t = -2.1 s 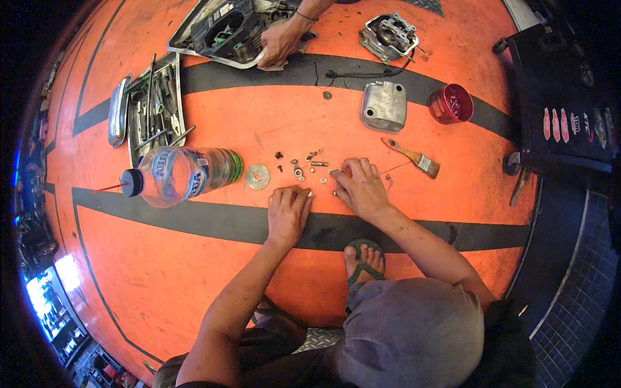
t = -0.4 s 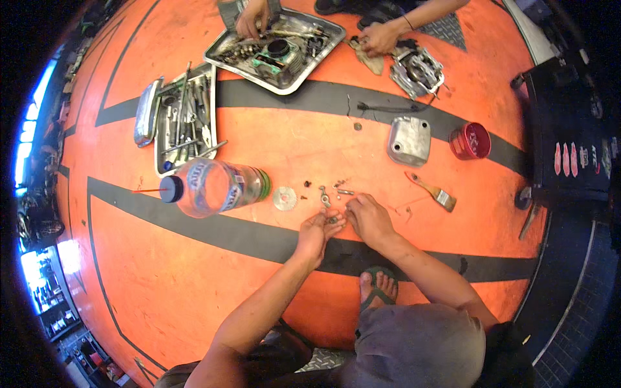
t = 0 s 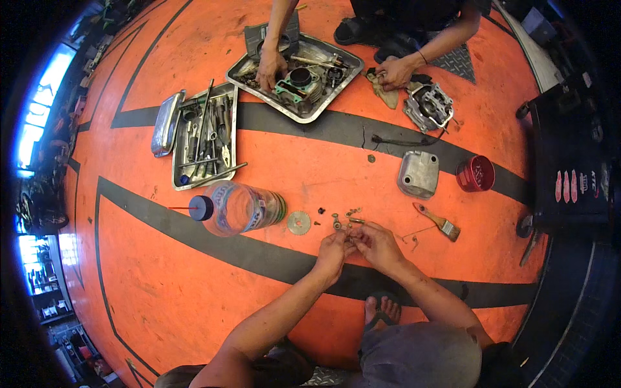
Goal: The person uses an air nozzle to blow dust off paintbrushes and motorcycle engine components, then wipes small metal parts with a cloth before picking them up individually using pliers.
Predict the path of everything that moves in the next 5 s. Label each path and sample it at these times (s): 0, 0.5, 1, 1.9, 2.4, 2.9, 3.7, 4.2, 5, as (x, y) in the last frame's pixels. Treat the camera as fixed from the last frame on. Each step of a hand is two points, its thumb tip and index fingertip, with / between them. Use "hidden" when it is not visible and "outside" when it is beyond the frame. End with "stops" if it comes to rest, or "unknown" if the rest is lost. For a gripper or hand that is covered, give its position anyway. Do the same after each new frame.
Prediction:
small metal ring washer: (349, 237) hidden hidden hidden hidden hidden (312, 173) stops
left hand: (342, 227)/(357, 232) (341, 211)/(350, 210) (318, 191)/(323, 186) (294, 173)/(275, 163) (294, 173)/(276, 163) (293, 172)/(275, 162) (318, 171)/(314, 157) (321, 169)/(320, 163) (323, 187)/(313, 174)
right hand: (355, 242)/(354, 236) (356, 224)/(354, 216) (343, 205)/(343, 198) (339, 164)/(338, 158) (339, 170)/(336, 162) (338, 165)/(338, 159) (365, 197)/(364, 189) (379, 185)/(382, 171) (354, 175)/(356, 161)

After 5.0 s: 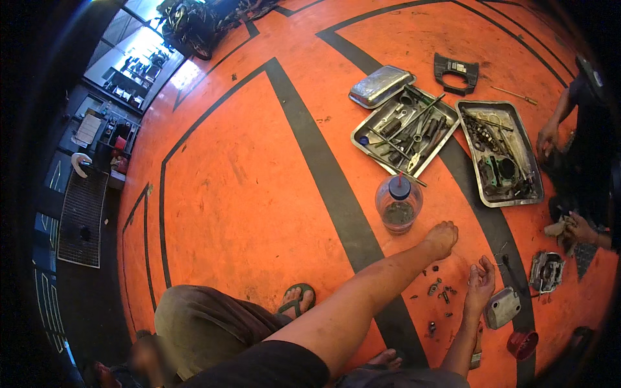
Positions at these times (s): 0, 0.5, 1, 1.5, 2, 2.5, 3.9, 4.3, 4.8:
dirty olive and black cloth: (564, 231) (564, 231) (564, 231) (564, 231) (564, 231) (564, 231) (530, 244) (481, 281) (485, 288)
left hand: (444, 248)/(447, 233) (442, 235)/(436, 231) (444, 222)/(447, 215) (428, 221)/(429, 212) (426, 235)/(425, 219) (439, 241)/(438, 236) (441, 238)/(442, 239) (488, 281)/(489, 279) (480, 288)/(486, 298)
right hand: (475, 266)/(483, 258) (499, 285)/(498, 277) (471, 318)/(472, 308) (489, 305)/(492, 296) (506, 297)/(504, 286) (513, 272)/(509, 262) (531, 260)/(531, 249) (491, 292)/(492, 283) (493, 296)/(496, 289)

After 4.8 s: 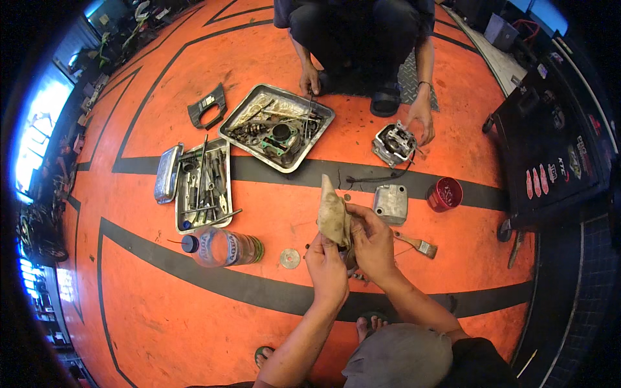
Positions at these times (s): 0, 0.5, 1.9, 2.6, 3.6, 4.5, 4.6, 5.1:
dirty olive and black cloth: (336, 223) (357, 224) (248, 167) (265, 194) (264, 187) (240, 296) (200, 287) (191, 271)
left hand: (325, 230)/(344, 228) (317, 228)/(321, 217) (250, 196)/(258, 159) (237, 194)/(252, 176) (231, 201)/(229, 173) (227, 238)/(264, 247) (209, 250)/(243, 257) (222, 280)/(239, 240)
right hand: (349, 219)/(348, 212) (366, 209)/(370, 218) (253, 210)/(266, 196) (257, 229)/(268, 201) (252, 233)/(268, 210) (296, 294)/(265, 255) (280, 291)/(246, 248) (289, 302)/(278, 257)

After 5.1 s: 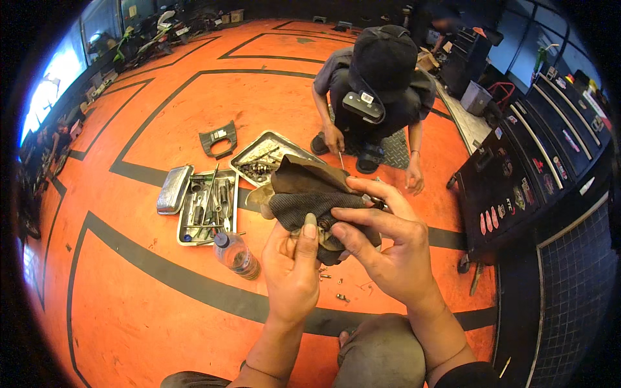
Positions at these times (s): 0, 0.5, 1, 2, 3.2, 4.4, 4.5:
dirty olive and black cloth: (315, 204) (299, 213) (300, 215) (269, 240) (272, 253) stops
left hand: (308, 223)/(315, 209) (284, 218)/(304, 210) (298, 220)/(304, 217) (229, 219)/(242, 206) (236, 238)/(250, 216) (234, 224)/(252, 206) (238, 224)/(253, 209)
right hand: (341, 236)/(342, 211) (331, 216)/(328, 211) (316, 213)/(332, 190) (271, 220)/(288, 212) (280, 221)/(291, 222) (276, 227)/(288, 227) (279, 223)/(292, 225)

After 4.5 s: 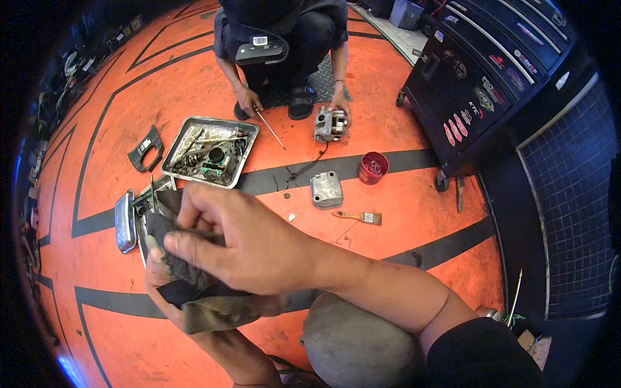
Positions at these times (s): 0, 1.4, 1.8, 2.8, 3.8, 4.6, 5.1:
dirty olive and black cloth: (192, 269) (196, 275) (177, 277) (181, 267) (262, 231) (292, 216) (279, 214)
left hand: (151, 253)/(164, 225) (149, 258)/(162, 229) (149, 268)/(151, 234) (139, 231)/(150, 199) (224, 210)/(238, 202) (285, 205)/(294, 208) (281, 201)/(289, 208)
right hand: (174, 241)/(193, 234) (178, 236)/(180, 228) (168, 271)/(158, 244) (185, 237)/(186, 236) (316, 155)/(313, 149) (304, 212)/(301, 205) (301, 223)/(287, 211)

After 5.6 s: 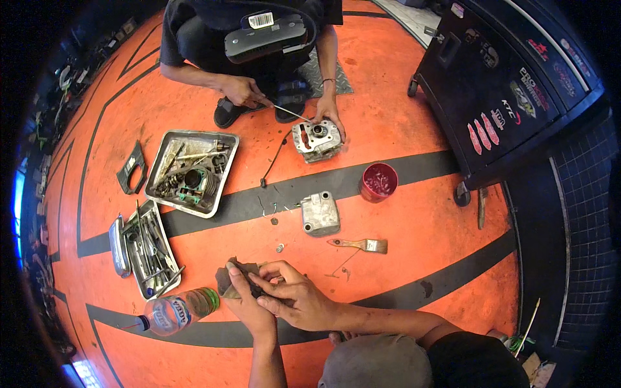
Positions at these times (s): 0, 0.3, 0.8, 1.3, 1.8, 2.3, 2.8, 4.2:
dirty olive and black cloth: (243, 279) (242, 280) (246, 273) (241, 272) (239, 274) (244, 273) (240, 273) (195, 264)
left hand: (228, 270)/(247, 275) (231, 269)/(249, 277) (233, 270)/(249, 269) (225, 268)/(246, 270) (220, 271)/(244, 270) (222, 271)/(244, 268) (228, 270)/(253, 271) (191, 269)/(186, 267)
right hand: (262, 303)/(250, 279) (263, 304)/(250, 280) (263, 297)/(251, 269) (258, 300)/(249, 272) (254, 307)/(246, 275) (254, 303)/(246, 274) (255, 295)/(245, 267) (302, 264)/(302, 258)

